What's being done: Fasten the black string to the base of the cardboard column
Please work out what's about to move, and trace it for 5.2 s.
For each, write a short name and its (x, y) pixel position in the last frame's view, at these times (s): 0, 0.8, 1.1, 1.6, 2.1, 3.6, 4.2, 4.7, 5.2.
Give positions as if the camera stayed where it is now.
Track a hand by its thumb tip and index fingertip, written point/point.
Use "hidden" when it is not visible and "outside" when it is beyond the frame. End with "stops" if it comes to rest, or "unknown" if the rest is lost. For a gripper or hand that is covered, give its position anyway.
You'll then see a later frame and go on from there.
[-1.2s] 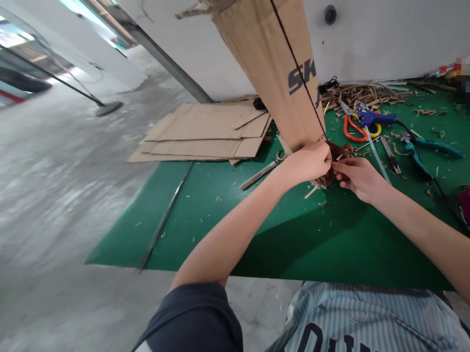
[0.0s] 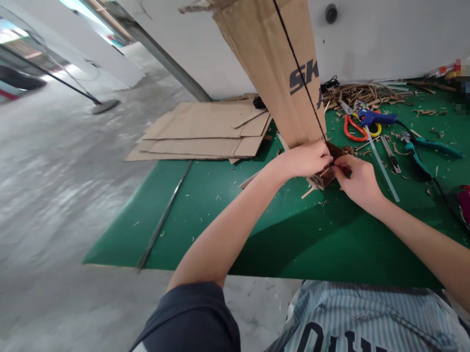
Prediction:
left hand: (329, 161)/(326, 171) (327, 165)/(328, 167) (324, 164)/(324, 166) (323, 169)/(324, 172) (323, 173)/(322, 176) (324, 170)/(323, 176) (329, 168)/(332, 169) (327, 163)/(330, 169) (322, 162)/(327, 170)
right hand: (335, 170)/(332, 169) (339, 168)/(335, 169) (339, 172)/(336, 173) (338, 179)/(338, 180) (339, 162)/(347, 163) (341, 158)/(347, 162) (346, 157)/(351, 161) (340, 163)/(342, 166) (336, 172)/(337, 173)

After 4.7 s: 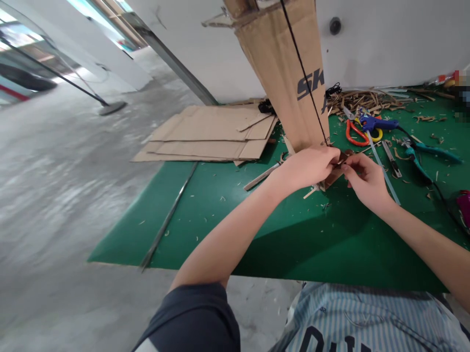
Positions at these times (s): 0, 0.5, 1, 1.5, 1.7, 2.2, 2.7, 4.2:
left hand: (330, 166)/(333, 172) (325, 165)/(330, 173) (325, 167)/(325, 177) (324, 167)/(326, 176) (323, 167)/(325, 175) (324, 167)/(325, 176) (325, 167)/(326, 176) (321, 175)/(321, 182)
right hand: (342, 166)/(344, 169) (338, 175)/(339, 176) (333, 173)/(334, 178) (331, 178)/(328, 182) (329, 175)/(330, 184) (326, 179)/(328, 187) (330, 178)/(328, 182) (334, 171)/(338, 176)

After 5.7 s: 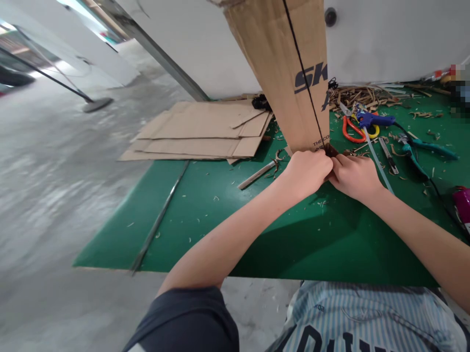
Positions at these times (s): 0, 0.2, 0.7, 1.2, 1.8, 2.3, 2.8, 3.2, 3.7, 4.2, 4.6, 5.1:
tall cardboard column: (291, 75) (293, 73) (286, 73) (287, 75) (277, 77) (286, 74) (277, 76) (267, 79) (294, 76) stops
black string: (305, 77) (309, 75) (300, 73) (299, 72) (284, 70) (298, 65) (283, 66) (271, 70) (307, 66) (305, 63) (309, 62) (300, 61)
left hand: (323, 170)/(320, 172) (321, 167)/(320, 169) (325, 164)/(323, 165) (322, 166)/(324, 162) (323, 164)/(323, 165) (320, 166)/(323, 167) (320, 164)/(321, 168) (321, 162)/(322, 165) (324, 164)/(323, 168) (331, 159)/(331, 167) (336, 160)/(333, 167) (326, 165)/(326, 167)
right hand: (333, 168)/(335, 171) (333, 169)/(335, 169) (341, 162)/(339, 166) (329, 172)/(331, 174) (328, 166)/(336, 168) (326, 167)/(334, 168) (325, 168)/(331, 170) (329, 166)/(330, 167) (335, 168)/(333, 165) (333, 168)/(333, 167) (336, 166)/(344, 169) (334, 161)/(338, 166)

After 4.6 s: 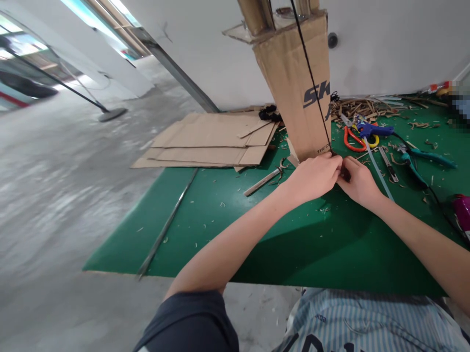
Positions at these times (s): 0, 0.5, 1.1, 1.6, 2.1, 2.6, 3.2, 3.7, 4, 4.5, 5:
black string: (313, 81) (305, 80) (299, 80) (303, 79) (308, 79) (307, 80) (308, 80) (308, 80) (309, 80) (308, 80) (305, 80)
left hand: (338, 168)/(335, 175) (328, 173)/(328, 174) (331, 170)/(329, 174) (332, 171)/(331, 171) (331, 173)/(332, 181) (328, 174)/(330, 182) (330, 170)/(332, 179) (326, 168)/(330, 169) stops
right hand: (337, 174)/(345, 176) (336, 169)/(339, 173) (341, 161)/(346, 169) (339, 163)/(345, 173) (340, 166)/(341, 176) (336, 176)/(335, 180) (331, 180)/(333, 183) (334, 177)/(332, 182) (334, 178)/(334, 182) (333, 176)/(335, 179) (337, 173)/(337, 179)

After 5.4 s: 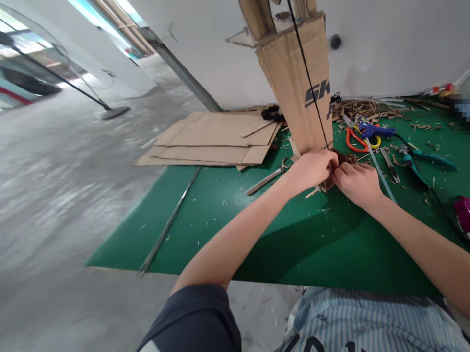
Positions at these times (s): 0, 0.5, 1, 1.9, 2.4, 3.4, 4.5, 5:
black string: (310, 81) (311, 82) (317, 84) (317, 85) (302, 85) (313, 88) (316, 89) (318, 89)
right hand: (341, 172)/(338, 178) (333, 177)/(330, 180) (330, 172)/(333, 172) (333, 169)/(332, 173) (333, 167)/(331, 172) (330, 172)/(331, 175) (330, 171)/(331, 173) (332, 175)/(332, 174)

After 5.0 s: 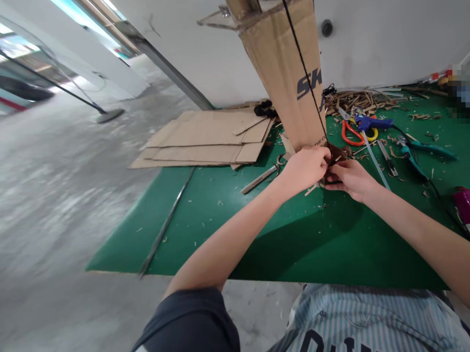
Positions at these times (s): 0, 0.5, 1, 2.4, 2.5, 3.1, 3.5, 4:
black string: (308, 79) (306, 80) (305, 80) (300, 70) stops

